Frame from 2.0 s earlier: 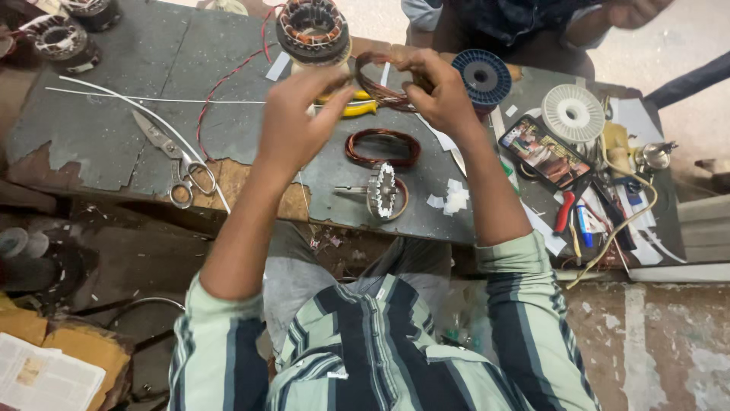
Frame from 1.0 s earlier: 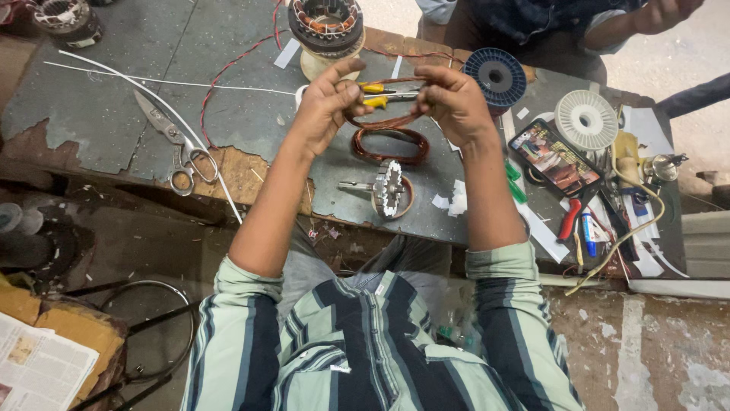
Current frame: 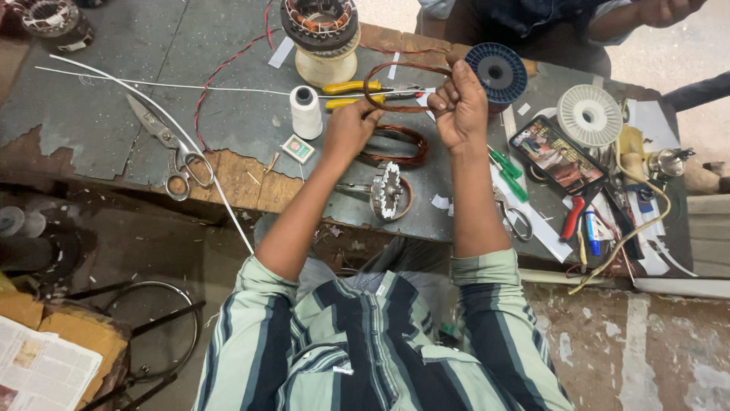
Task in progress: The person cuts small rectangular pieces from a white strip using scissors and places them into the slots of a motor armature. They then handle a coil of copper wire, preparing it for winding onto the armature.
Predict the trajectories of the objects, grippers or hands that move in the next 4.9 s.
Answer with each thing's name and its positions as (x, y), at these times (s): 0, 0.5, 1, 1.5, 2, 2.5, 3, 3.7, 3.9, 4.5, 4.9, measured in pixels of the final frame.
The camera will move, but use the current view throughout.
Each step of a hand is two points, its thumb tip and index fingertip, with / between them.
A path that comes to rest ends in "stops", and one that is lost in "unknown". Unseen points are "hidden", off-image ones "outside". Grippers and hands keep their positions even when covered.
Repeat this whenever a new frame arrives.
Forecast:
copper wire coil: (408, 88) (418, 91) (408, 96) (401, 106) (411, 112) (411, 129) (406, 115) (382, 124) (371, 123) (370, 144) (365, 169)
left hand: (381, 111)/(378, 106) (368, 133)/(364, 123) (370, 133)/(366, 129) (379, 132)/(373, 105) (374, 118)/(376, 104) (368, 114)/(375, 90) (360, 116)/(362, 104) (339, 127)/(342, 103) (323, 128)/(331, 100) (342, 183)/(329, 141) (337, 203)/(340, 192)
right hand: (462, 64)/(449, 59) (473, 76)/(464, 69) (473, 93)/(462, 84) (466, 101)/(455, 95) (472, 102)/(463, 94) (468, 106)/(458, 100) (466, 102)/(456, 99) (427, 102)/(420, 101) (419, 93)/(413, 92) (408, 141)/(407, 131) (413, 160)/(416, 156)

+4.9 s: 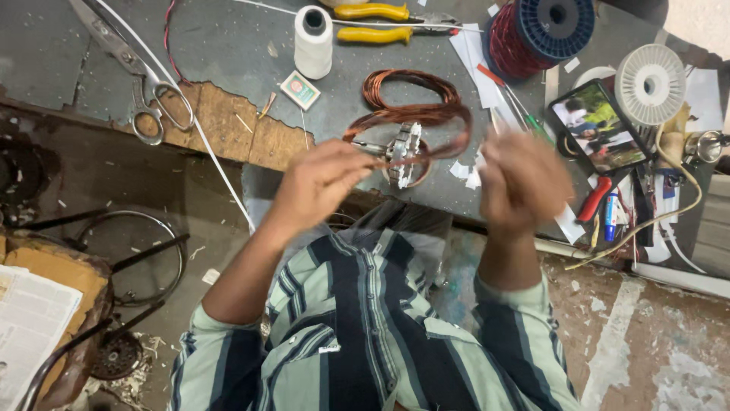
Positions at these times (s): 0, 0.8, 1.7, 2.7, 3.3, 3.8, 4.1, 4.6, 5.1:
copper wire coil: (407, 136) (422, 163) (422, 154) (438, 148) (433, 152) (414, 155) (411, 155) (420, 162) hidden
left hand: (365, 175)/(371, 161) (384, 189)/(399, 179) (379, 176)/(384, 167) (422, 143)/(452, 119) (398, 141)/(425, 133) (392, 145)/(390, 134) (396, 144)/(390, 137) (388, 174)/(400, 132) (421, 177)/(455, 140)
right hand: (482, 144)/(487, 140) (416, 201)/(419, 184) (417, 180)/(424, 174) (440, 174)/(443, 167) (450, 151)/(439, 137) (427, 157)/(429, 144) (424, 154)/(429, 145) (424, 160)/(423, 148) (455, 191)/(439, 171)

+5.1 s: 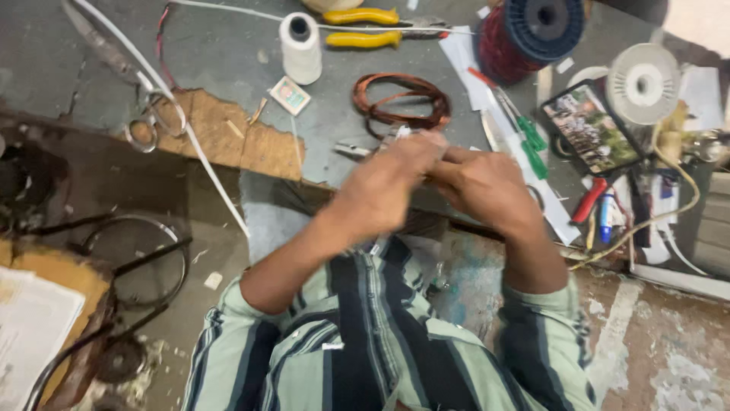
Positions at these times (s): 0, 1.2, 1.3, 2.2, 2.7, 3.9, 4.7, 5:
copper wire coil: hidden (424, 192) (424, 195) (401, 193) (398, 192) (403, 157) stops
left hand: (402, 177)/(432, 138) (410, 207)/(414, 203) (408, 208)/(418, 203) (366, 186)/(384, 164) (366, 182)/(378, 171) (382, 149)/(389, 135) stops
right hand: (440, 189)/(423, 169) (417, 193)/(407, 166) (414, 186)/(406, 164) (401, 184)/(406, 171) (405, 184)/(406, 171) (412, 153)/(412, 142) (405, 160)/(406, 144) (404, 158)/(410, 142)

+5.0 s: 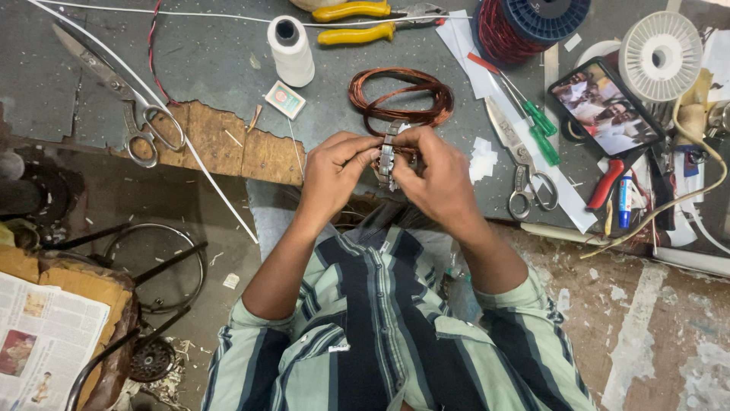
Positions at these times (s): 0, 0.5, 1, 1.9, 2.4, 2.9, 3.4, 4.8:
copper wire coil: (400, 156) (387, 146) (387, 145) hidden hidden hidden hidden hidden
slotted metal motor armature with shaft: (390, 155) (391, 144) (378, 136) (385, 126) (388, 130) stops
left hand: (376, 152)/(378, 136) (373, 136)/(373, 119) (387, 161)/(346, 110) (412, 158)/(422, 137) (417, 163)/(413, 158) (417, 161)/(413, 158) (419, 155)/(413, 153) (418, 154)/(414, 152)
right hand: (398, 157)/(403, 140) (398, 139)/(400, 135) (403, 137)/(400, 137) (441, 135)/(436, 120) (426, 166)/(420, 164) (440, 156)/(427, 158) (436, 162)/(429, 153) (442, 158)/(436, 151)

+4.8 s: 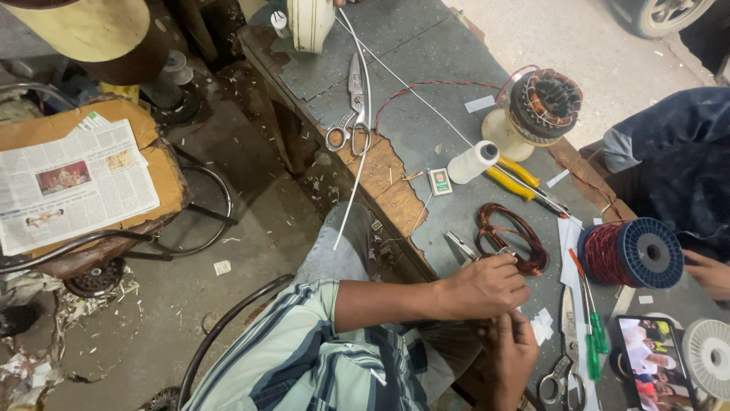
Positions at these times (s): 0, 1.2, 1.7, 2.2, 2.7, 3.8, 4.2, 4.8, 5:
copper wire coil: hidden hidden hidden (484, 279) (486, 278) (473, 279) (491, 262) stops
left hand: (514, 297)/(512, 293) (511, 291)/(523, 281) (506, 310)/(511, 302) (489, 289)/(498, 283) (477, 269)/(484, 265) (458, 263)/(472, 258) (483, 248)/(499, 238) (497, 249)/(513, 242) (498, 247)/(508, 241)
right hand: (504, 315)/(500, 308) (505, 299)/(518, 289) (477, 302)/(485, 287) (496, 284)/(496, 269) (491, 278)/(498, 267) (490, 284)/(497, 275) (507, 269)/(514, 262) (511, 263)/(515, 260) (509, 262)/(511, 259)

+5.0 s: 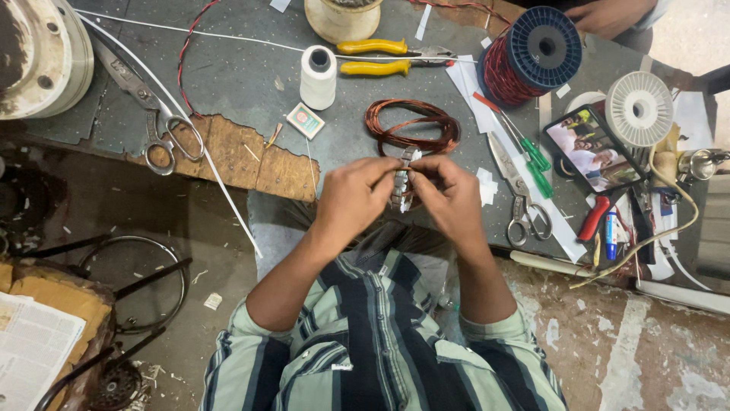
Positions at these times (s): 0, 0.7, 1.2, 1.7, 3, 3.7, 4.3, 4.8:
small white insulation paper piece: hidden hidden hidden hidden (471, 199) (412, 240) (412, 196) (397, 179)
left hand: (391, 173)/(396, 159) (391, 172)/(394, 158) (394, 174)/(394, 163) (380, 189)/(399, 164) (359, 204)/(358, 172) (406, 243)/(408, 226) (375, 203)/(373, 184) (379, 184)/(385, 170)
right hand: (413, 174)/(414, 168) (414, 177)/(419, 168) (416, 181)/(421, 173) (421, 176)/(425, 174) (456, 219)/(466, 198) (420, 250)/(422, 232) (419, 201)/(418, 195) (404, 181)/(405, 172)

